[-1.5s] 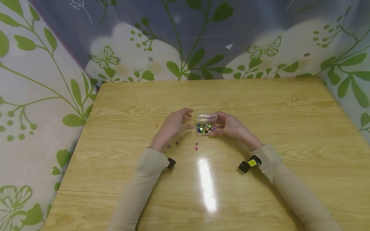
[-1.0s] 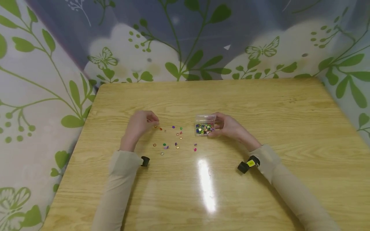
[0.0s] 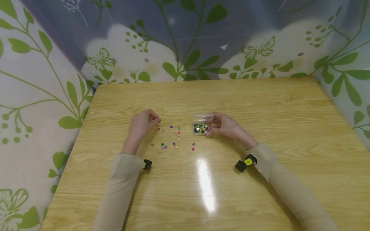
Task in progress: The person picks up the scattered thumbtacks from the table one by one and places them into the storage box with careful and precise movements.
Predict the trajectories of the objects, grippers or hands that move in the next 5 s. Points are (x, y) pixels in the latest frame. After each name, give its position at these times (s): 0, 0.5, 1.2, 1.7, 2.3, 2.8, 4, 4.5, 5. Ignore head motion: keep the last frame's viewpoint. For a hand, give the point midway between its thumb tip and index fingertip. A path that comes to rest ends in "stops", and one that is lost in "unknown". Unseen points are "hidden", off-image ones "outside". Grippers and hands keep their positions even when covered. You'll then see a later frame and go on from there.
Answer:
gold thumbtack: (160, 121) (189, 126) (197, 128) hidden hidden hidden hidden hidden hidden
red-orange thumbtack: (158, 129) (158, 129) (158, 129) (158, 129) (158, 129) (160, 129) (194, 125) hidden hidden
left hand: (160, 120) (189, 126) (196, 127) (184, 119) (160, 124) (160, 128) (194, 125) (194, 123) (180, 119)

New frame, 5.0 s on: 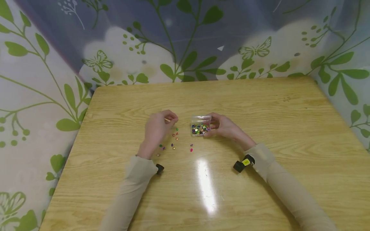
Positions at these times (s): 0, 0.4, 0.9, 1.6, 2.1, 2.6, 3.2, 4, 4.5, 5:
copper-rimmed thumbtack: (150, 146) (150, 146) (152, 147) (152, 138) (162, 135) (184, 130) (197, 128) hidden hidden hidden
left hand: (178, 120) (160, 127) (153, 144) (152, 135) (163, 133) (184, 129) (197, 127) (178, 118) (164, 130) (162, 126)

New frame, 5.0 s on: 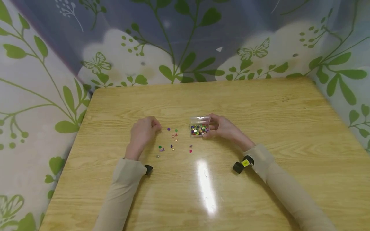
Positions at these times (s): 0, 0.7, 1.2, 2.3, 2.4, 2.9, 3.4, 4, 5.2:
pale thumbtack: (160, 129) (186, 129) (195, 127) hidden hidden hidden hidden hidden hidden
purple thumbtack: (169, 129) (169, 129) (169, 129) (169, 129) (169, 129) (169, 129) (179, 127) (194, 127) hidden
left hand: (161, 127) (186, 128) (195, 126) (173, 124) (172, 127) (170, 127) (180, 126) (195, 125) (178, 126)

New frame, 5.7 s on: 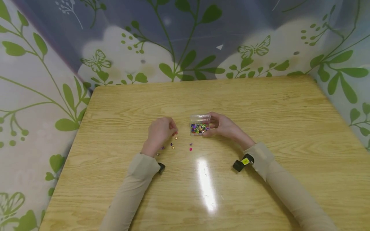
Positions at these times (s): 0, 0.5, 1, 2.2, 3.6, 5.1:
green thumbtack: (176, 130) (178, 128) (194, 126) hidden hidden hidden
left hand: (176, 129) (179, 127) (194, 127) (195, 131) (192, 135) (187, 122)

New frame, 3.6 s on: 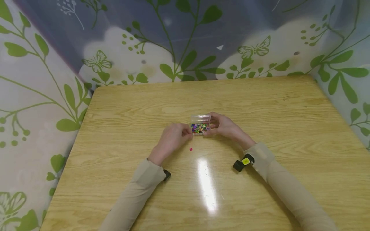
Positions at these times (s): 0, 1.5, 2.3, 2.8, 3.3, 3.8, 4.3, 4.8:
dark green thumbtack: hidden hidden (160, 145) (163, 144) (169, 135) (187, 129) (196, 128) hidden
left hand: (192, 135) (188, 123) (164, 141) (164, 143) (170, 134) (187, 129) (195, 128) (192, 126)

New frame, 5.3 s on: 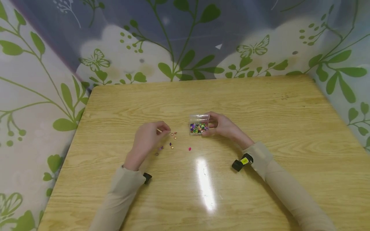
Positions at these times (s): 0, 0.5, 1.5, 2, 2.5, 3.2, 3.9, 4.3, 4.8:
blue thumbtack: (157, 154) (158, 153) (165, 136) (189, 139) (190, 138) (192, 128) hidden hidden hidden
left hand: (171, 131) (161, 148) (165, 136) (182, 132) (191, 138) (191, 129) (178, 125) (177, 133) (177, 128)

